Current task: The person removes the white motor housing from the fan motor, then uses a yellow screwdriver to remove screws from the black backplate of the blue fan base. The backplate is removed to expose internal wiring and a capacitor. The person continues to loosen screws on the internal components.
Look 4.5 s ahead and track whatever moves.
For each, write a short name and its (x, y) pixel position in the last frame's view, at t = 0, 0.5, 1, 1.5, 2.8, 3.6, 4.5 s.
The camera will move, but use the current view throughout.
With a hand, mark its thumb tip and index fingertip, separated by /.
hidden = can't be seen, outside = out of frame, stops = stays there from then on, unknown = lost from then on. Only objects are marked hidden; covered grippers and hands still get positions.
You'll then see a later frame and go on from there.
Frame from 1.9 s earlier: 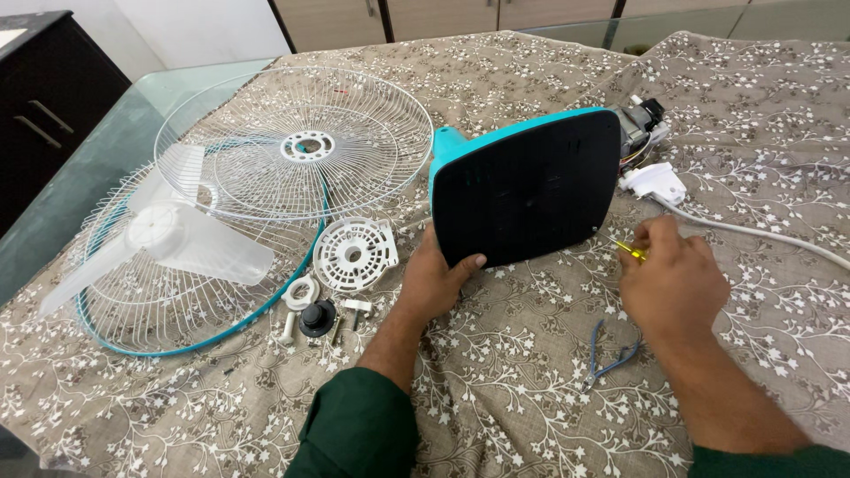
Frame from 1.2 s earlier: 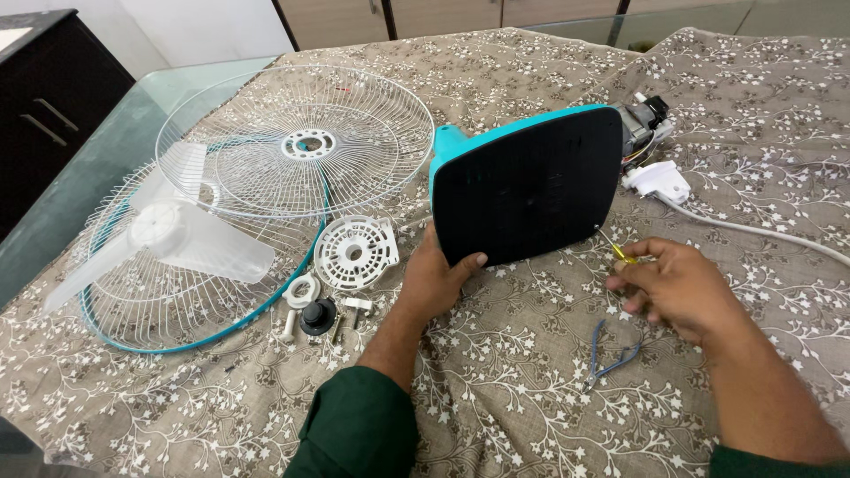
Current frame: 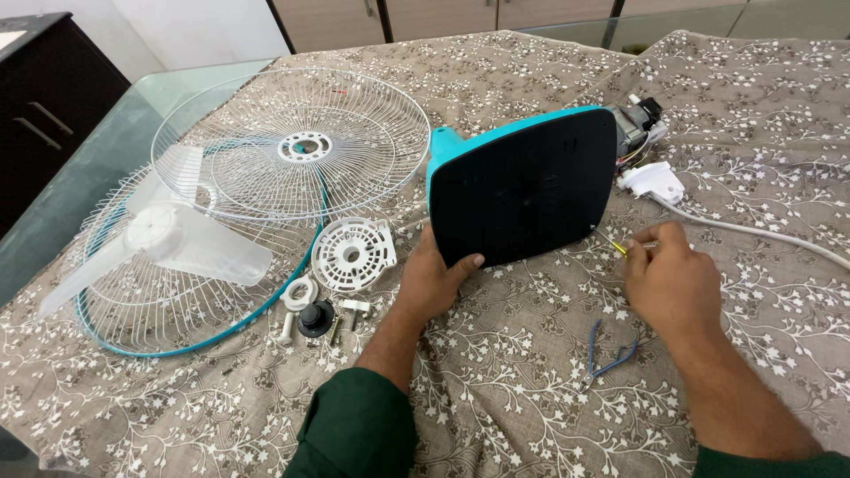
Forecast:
yellow screwdriver: (623, 251) (638, 261) (662, 257) (662, 267) stops
right hand: (629, 249)/(642, 244) (624, 253)/(645, 236) (648, 265)/(671, 248) (585, 227)/(601, 235) (588, 232)/(599, 227) (586, 236)/(603, 236) (594, 233)/(603, 226)

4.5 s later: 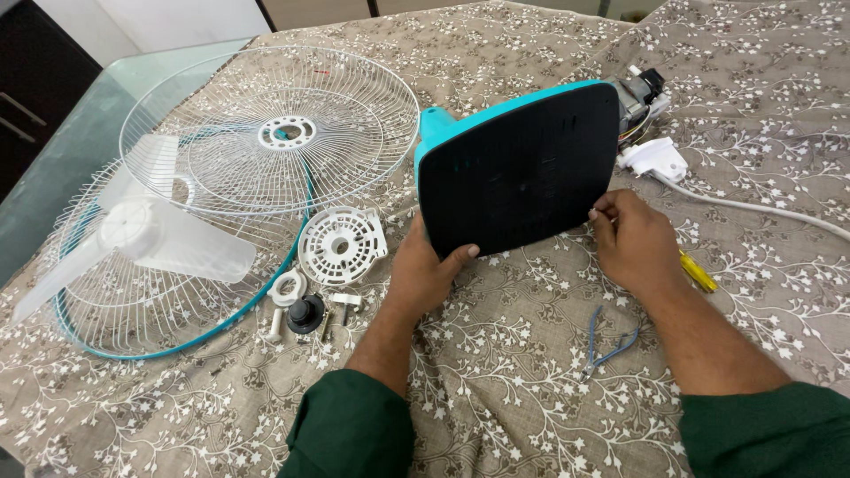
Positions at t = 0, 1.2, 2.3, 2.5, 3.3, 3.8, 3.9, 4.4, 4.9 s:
yellow screwdriver: (692, 268) (692, 268) (692, 268) (692, 268) (692, 268) (692, 268) (692, 268) (692, 268) (679, 244)
black backplate: (519, 173) (521, 173) (518, 171) (516, 167) (522, 229) (694, 102) (748, 87) (792, 171) (774, 172)
blue fan base: (485, 117) (485, 115) (485, 113) (481, 112) (510, 159) (498, 167) (502, 166) stops
left hand: (478, 248)/(445, 201) (478, 250)/(443, 201) (439, 238)/(425, 224) (443, 237)/(422, 219) (452, 253)/(430, 240) (457, 247)/(415, 208) stops
right hand: (595, 215)/(605, 207) (612, 217)/(613, 213) (578, 197)/(622, 160) (562, 210)/(610, 175) (555, 236)/(585, 205) (737, 167)/(746, 137) (809, 160)/(801, 133) (704, 211)/(753, 191) (654, 236)/(677, 223)

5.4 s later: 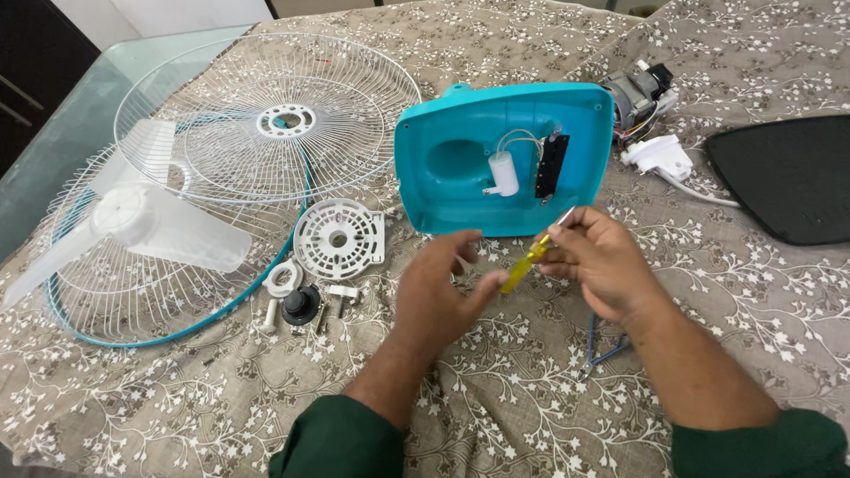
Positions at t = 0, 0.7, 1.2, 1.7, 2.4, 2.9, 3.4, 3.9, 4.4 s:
yellow screwdriver: (535, 252) (461, 240) (516, 222) (536, 226) (517, 265) (523, 264) (527, 263) (538, 257) (540, 247)
blue fan base: (503, 159) (503, 159) (507, 157) (523, 168) stops
left hand: (502, 277)/(476, 233) (479, 254)/(475, 254) (439, 229)/(385, 192) (453, 241)/(430, 216) (451, 239)/(427, 212) (453, 240)/(431, 219) (453, 240)/(431, 209) (444, 244)/(436, 209) (451, 244)/(441, 211)
right hand: (556, 230)/(556, 229) (537, 227)/(553, 216) (529, 245)/(522, 238) (537, 244)/(529, 243) (524, 261)/(501, 259) (540, 252)/(504, 257) (545, 250)/(509, 254) (546, 245)/(533, 236) (540, 252)/(540, 236)

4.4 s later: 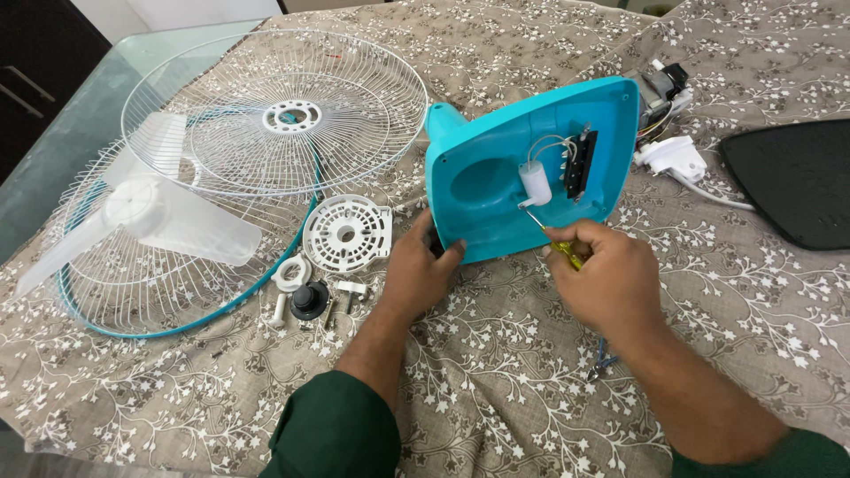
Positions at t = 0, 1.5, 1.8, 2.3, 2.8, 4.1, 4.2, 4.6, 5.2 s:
yellow screwdriver: (563, 248) (567, 252) (572, 252) (565, 261) (561, 255) (559, 248) (561, 252) (563, 238) (545, 269)
right hand: (553, 253)/(552, 236) (552, 246)/(580, 233) (552, 251)/(571, 248) (551, 255)/(565, 244) (549, 251)/(573, 239) (549, 243)/(565, 231) (546, 250)/(565, 236) (559, 244)/(563, 231) (542, 274)/(549, 248)

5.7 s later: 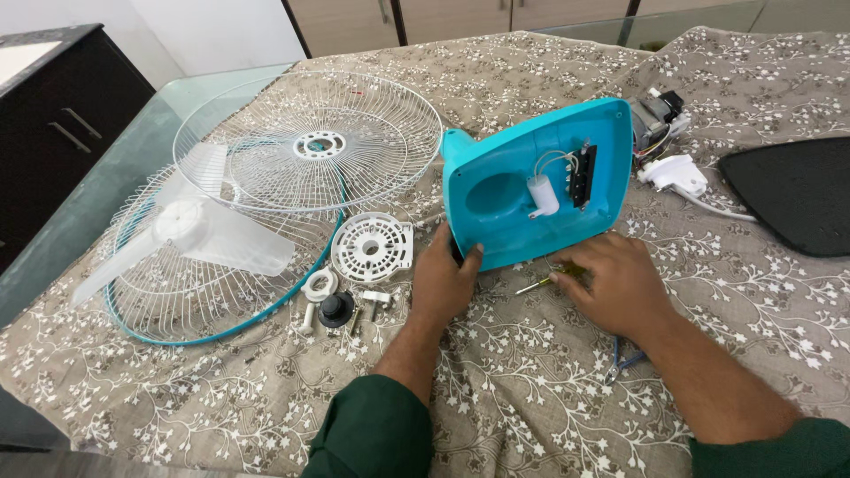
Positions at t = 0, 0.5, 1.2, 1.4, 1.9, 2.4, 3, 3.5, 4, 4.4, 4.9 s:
white cylindrical capacitor: (543, 195) (543, 195) (543, 195) (544, 191) (544, 193) (540, 204) (559, 258) (562, 252) (555, 247) (542, 237) (538, 237)
left hand: (479, 245)/(464, 223) (483, 248)/(465, 221) (483, 248)/(467, 225) (484, 249)/(467, 223) (484, 249)/(468, 224) (483, 249)/(467, 226) (483, 250)/(443, 209) (560, 284)/(534, 239) (562, 270)/(548, 237) (527, 259)/(519, 227) (508, 245)/(482, 217)
right hand: (556, 281)/(560, 262) (553, 271)/(560, 261) (537, 243)/(554, 226) (530, 225)/(541, 220) (532, 229)/(547, 224) (541, 237)/(546, 232) (556, 288)/(565, 279) (574, 278)/(579, 271) (574, 280)/(572, 272) (556, 324)/(554, 312) (590, 294)/(595, 272)

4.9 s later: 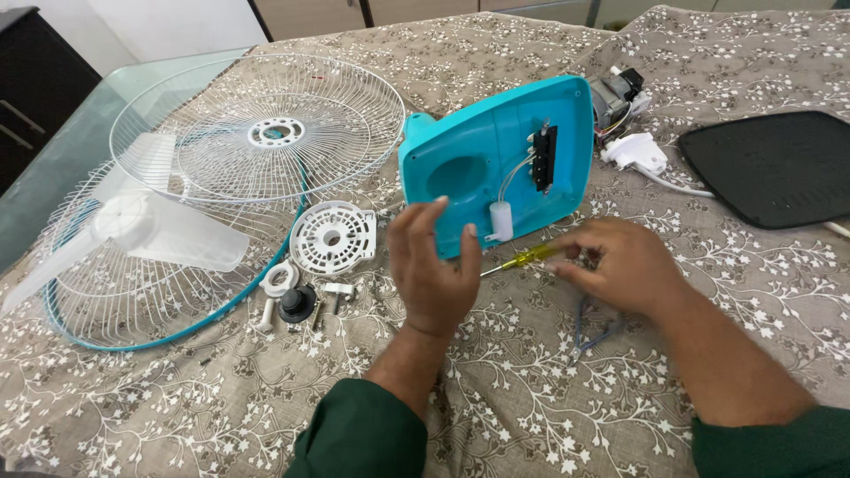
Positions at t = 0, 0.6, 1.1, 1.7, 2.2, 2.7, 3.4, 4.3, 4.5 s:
yellow screwdriver: (531, 255) (527, 253) (579, 218) (579, 227) (581, 228) (578, 230) (574, 215) (579, 206) (582, 199)
left hand: (462, 227)/(434, 198) (420, 218)/(409, 198) (425, 222)/(412, 201) (423, 221)/(415, 203) (423, 220)/(415, 201) (421, 224)/(410, 194) (422, 222)/(416, 197) (423, 217)/(416, 195) (423, 215)/(418, 195)
right hand: (548, 273)/(552, 251) (542, 261)/(537, 245) (594, 226)/(580, 223) (595, 229)/(580, 228) (596, 227)/(581, 229) (585, 222)/(563, 234) (581, 218)/(580, 211) (576, 212)/(579, 205) (575, 211)/(579, 204)

